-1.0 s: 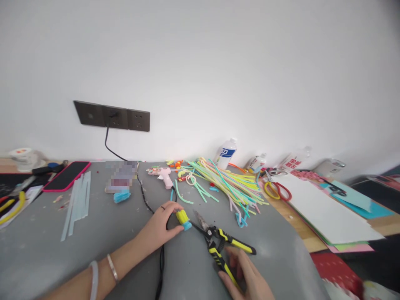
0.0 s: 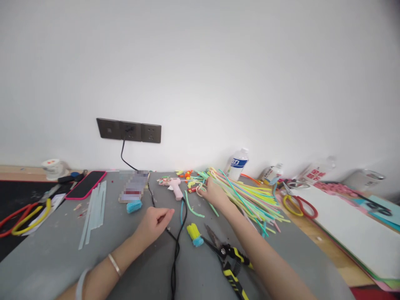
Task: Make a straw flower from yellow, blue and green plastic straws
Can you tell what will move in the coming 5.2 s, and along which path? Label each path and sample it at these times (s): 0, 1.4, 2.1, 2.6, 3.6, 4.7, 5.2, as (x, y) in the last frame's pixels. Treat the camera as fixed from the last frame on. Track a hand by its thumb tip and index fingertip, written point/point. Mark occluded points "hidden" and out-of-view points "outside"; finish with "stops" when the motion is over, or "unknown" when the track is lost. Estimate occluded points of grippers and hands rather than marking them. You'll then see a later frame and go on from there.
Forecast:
short curved green straw: (190, 208) (189, 198) (186, 200) (192, 204) (204, 209) hidden hidden
long green straw: hidden hidden hidden hidden (239, 176) (177, 187) (174, 197)
left hand: (173, 211)/(160, 222) (179, 214)/(176, 219) (179, 217)/(175, 220) (180, 217)/(179, 220) (191, 202)/(195, 195) (182, 203)/(188, 214) (184, 212)/(184, 221)
right hand: (198, 192)/(201, 191) (177, 202)/(180, 204) (221, 194)/(218, 198) (235, 191)/(234, 190) (233, 163)/(234, 167) (178, 196)/(186, 199) (173, 205)/(183, 208)

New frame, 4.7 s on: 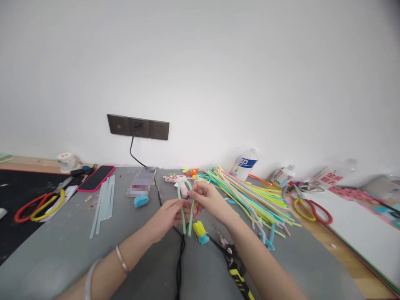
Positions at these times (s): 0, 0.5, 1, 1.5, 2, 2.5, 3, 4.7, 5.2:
long green straw: (184, 183) (180, 193) (182, 193) (186, 211) (183, 210) (179, 212) (185, 210) (189, 215) (191, 216)
red and yellow scissors: (47, 203) (47, 203) (47, 203) (47, 203) (47, 203) (47, 203) (47, 203) hidden (30, 201)
left hand: (189, 199)/(194, 210) (191, 208)/(190, 217) (190, 225)/(190, 222) (186, 239)/(186, 240) (185, 235)/(180, 244) (178, 231)/(174, 242) (183, 233)/(178, 243) unknown
right hand: (185, 192)/(192, 196) (180, 200)/(189, 204) (179, 204)/(182, 203) (181, 202)/(182, 204) (184, 193)/(180, 199) (180, 193)/(176, 194) (185, 191)/(182, 192) (195, 191)/(193, 195) (195, 194)/(191, 198)

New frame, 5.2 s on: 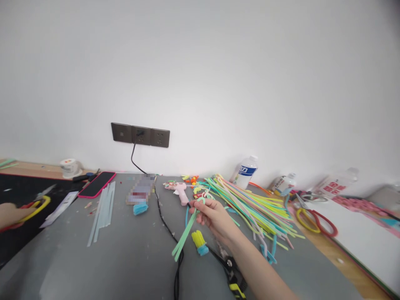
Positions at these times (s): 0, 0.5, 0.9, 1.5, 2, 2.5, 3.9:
long green straw: (189, 225) (199, 247) (194, 243) (201, 217) (199, 229) (199, 216) (187, 208)
red and yellow scissors: (33, 207) (148, 189) (192, 200) (208, 188) (204, 191) (203, 192) (209, 252)
left hand: (44, 204)/(14, 227) (145, 205)/(134, 201) (189, 216)/(185, 221) (207, 234)/(203, 252) (203, 223)/(203, 246) (198, 226)/(196, 254) (181, 219)/(178, 232)
right hand: (194, 202)/(190, 206) (183, 203)/(183, 220) (196, 195)/(189, 207) (208, 193)/(200, 208) (204, 197)/(195, 210) (211, 198)/(201, 207) (210, 232)/(205, 283)

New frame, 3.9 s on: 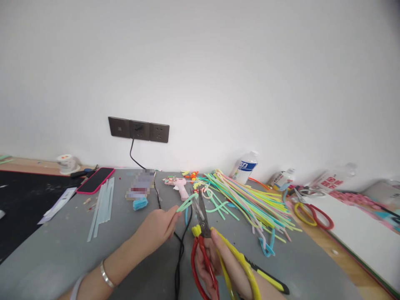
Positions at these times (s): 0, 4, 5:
long green straw: (188, 203) (209, 199) (194, 182)
red and yellow scissors: (209, 246) (107, 204) (107, 204)
left hand: (181, 213)/(178, 227) (103, 197)/(100, 200) (181, 198)/(178, 205)
right hand: (210, 226)/(205, 276) (215, 192)/(218, 199) (182, 189)/(184, 194)

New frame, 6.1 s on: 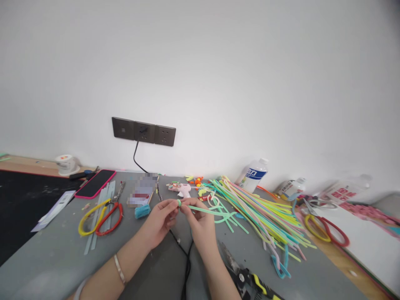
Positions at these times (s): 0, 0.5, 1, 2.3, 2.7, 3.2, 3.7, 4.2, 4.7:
long green straw: (201, 210) (201, 211) (199, 213) (199, 210) (199, 211) (199, 207) (195, 204) (195, 205) (194, 213)
left hand: (179, 202)/(178, 206) (180, 203)/(179, 206) (179, 204)/(179, 206) (181, 214)/(178, 216) (180, 212)/(177, 215) (181, 208)/(177, 214) (186, 220)/(178, 227) (184, 221)/(179, 231) (185, 232)/(182, 237)
right hand: (183, 204)/(182, 207) (183, 205)/(183, 208) (183, 208)/(181, 211) (182, 213)/(180, 216) (181, 213)/(180, 217) (188, 209)/(184, 211) (185, 213)/(185, 216) (187, 215)/(184, 216) (187, 225)/(183, 227)

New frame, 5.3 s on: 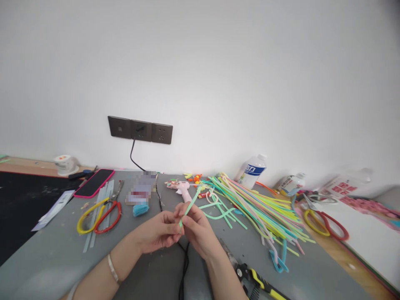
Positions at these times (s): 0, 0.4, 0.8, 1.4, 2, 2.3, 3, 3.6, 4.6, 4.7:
long green straw: (189, 208) (190, 208) (190, 206) (192, 206) (196, 205) (200, 217) (195, 222) (193, 219) (197, 206) (195, 206)
left hand: (183, 228)/(180, 235) (184, 229)/(182, 238) (184, 224)/(184, 230) (181, 220)/(181, 226) (183, 221)/(178, 226) (180, 207)/(183, 209) (176, 203)/(175, 212) (175, 203)/(174, 212) (177, 203)/(179, 210) (177, 203)/(179, 209)
right hand: (184, 218)/(181, 217) (185, 215)/(182, 216) (184, 215)/(181, 217) (185, 212)/(183, 213) (185, 210)/(183, 211) (185, 209)/(185, 212) (178, 213)/(180, 218) (178, 214)/(178, 216) (185, 208)/(183, 211) (185, 209)/(183, 211)

